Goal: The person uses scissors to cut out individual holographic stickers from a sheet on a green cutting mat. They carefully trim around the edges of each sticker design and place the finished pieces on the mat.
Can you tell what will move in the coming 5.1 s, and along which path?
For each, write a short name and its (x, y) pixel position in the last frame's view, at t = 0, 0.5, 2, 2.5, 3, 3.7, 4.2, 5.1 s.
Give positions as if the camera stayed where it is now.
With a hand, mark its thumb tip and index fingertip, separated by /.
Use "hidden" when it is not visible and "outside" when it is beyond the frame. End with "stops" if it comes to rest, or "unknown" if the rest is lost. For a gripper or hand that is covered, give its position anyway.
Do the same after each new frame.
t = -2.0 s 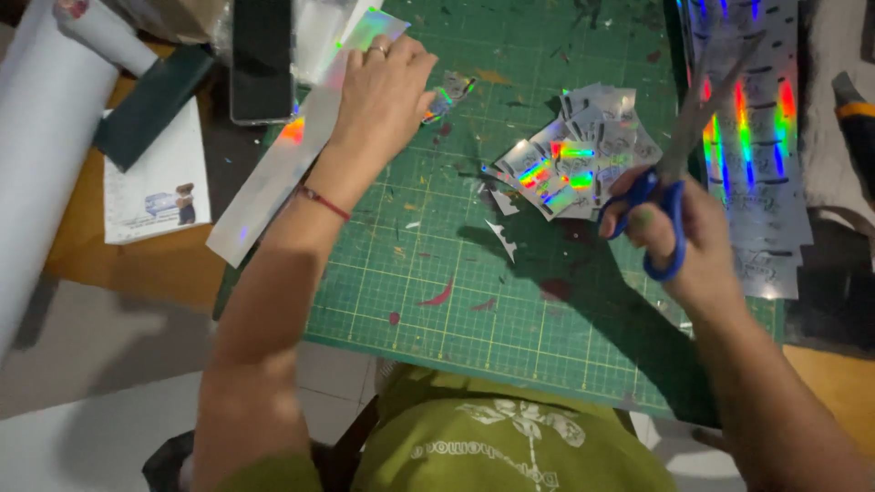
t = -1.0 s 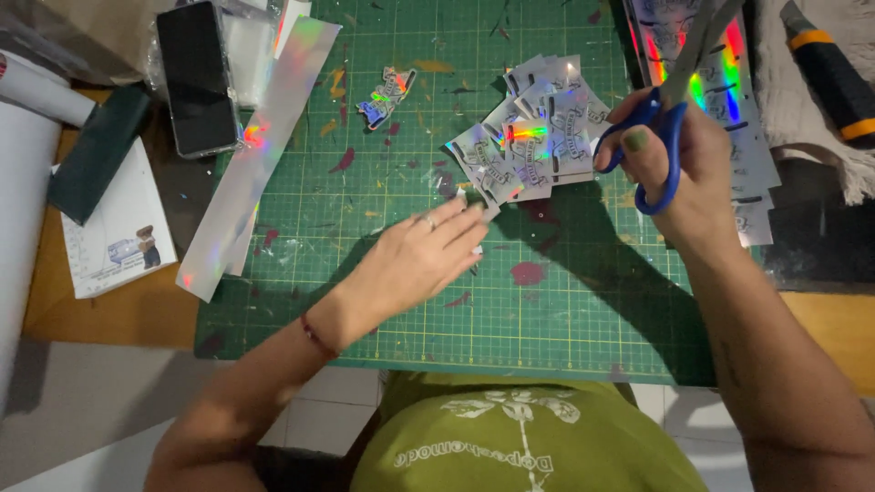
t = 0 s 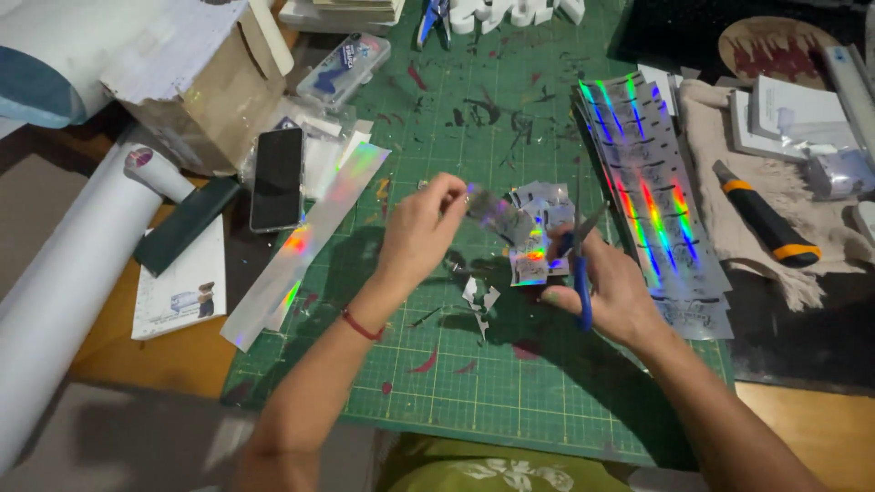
blue-handled scissors: (577, 249) (594, 225) (590, 225) (589, 228) (608, 231) (627, 223) (632, 222) (603, 241)
rectangular holographic sticker piece: (495, 212) (520, 220) (539, 235) (540, 237) (552, 238) (554, 241) (539, 250) (550, 269)
right hand: (538, 299)/(553, 245) (553, 273)/(563, 239) (552, 267)/(563, 228) (552, 269)/(562, 232) (569, 269)/(579, 239) (566, 265)/(586, 236) (572, 258)/(592, 226) (570, 256)/(581, 235)

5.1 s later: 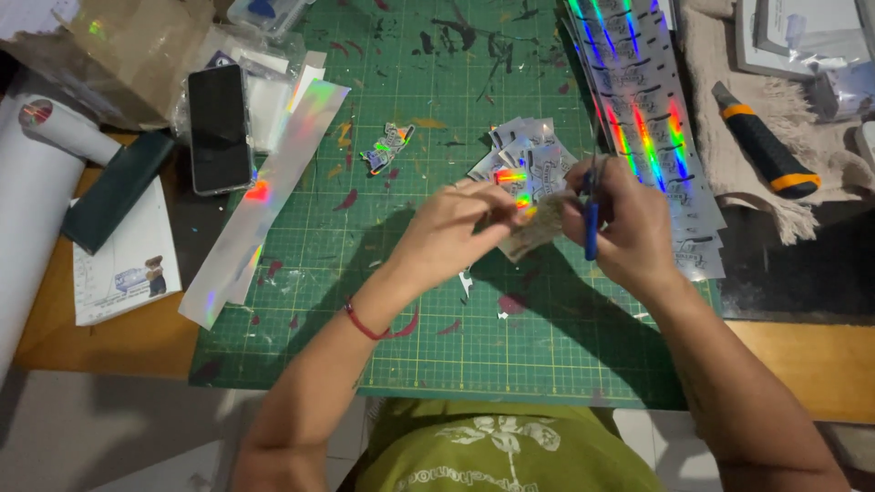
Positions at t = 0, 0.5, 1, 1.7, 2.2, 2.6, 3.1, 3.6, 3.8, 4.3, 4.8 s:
blue-handled scissors: (593, 191) (613, 183) (524, 219) (517, 229) (519, 223) stops
rectangular holographic sticker piece: (536, 224) (551, 236) (475, 133) (502, 148) (492, 148) (485, 160) (480, 153) (486, 158) stops
left hand: (509, 228)/(515, 223) (534, 252)/(539, 253) (470, 173)/(457, 186) (492, 193)/(486, 209) (490, 193)/(479, 216) (490, 194)/(481, 223) (482, 191)/(474, 219) (488, 193)/(470, 227) (489, 198)/(482, 229) (488, 204)/(488, 230) (497, 207)/(492, 232)
right hand: (557, 210)/(570, 185) (553, 208)/(570, 182) (499, 273)/(503, 244) (496, 282)/(500, 252) (496, 278)/(497, 251) (496, 282)/(495, 257) (496, 281)/(502, 259) stops

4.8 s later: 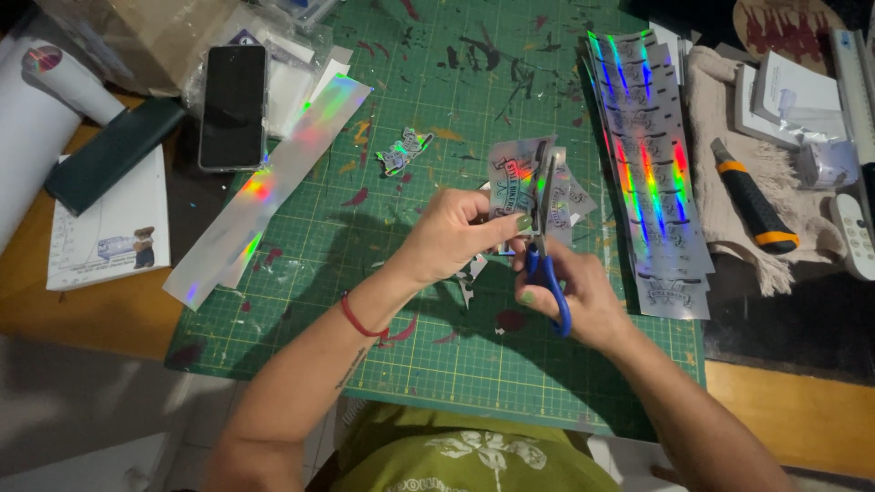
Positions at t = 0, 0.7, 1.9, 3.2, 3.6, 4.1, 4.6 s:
rectangular holographic sticker piece: (520, 179) (508, 171) (514, 195) (513, 203) (510, 210) (514, 211) (524, 215)
left hand: (524, 223)/(515, 246) (507, 202)/(493, 236) (514, 208)/(477, 246) (506, 210)/(466, 244) (505, 219)/(467, 246) (515, 217)/(471, 250) (518, 222)/(487, 258)
right hand: (512, 293)/(517, 272) (514, 292)/(518, 273) (508, 300)/(512, 275) (514, 311)/(514, 289) (514, 318)/(515, 295) (518, 315)/(517, 290) (521, 314)/(515, 287)

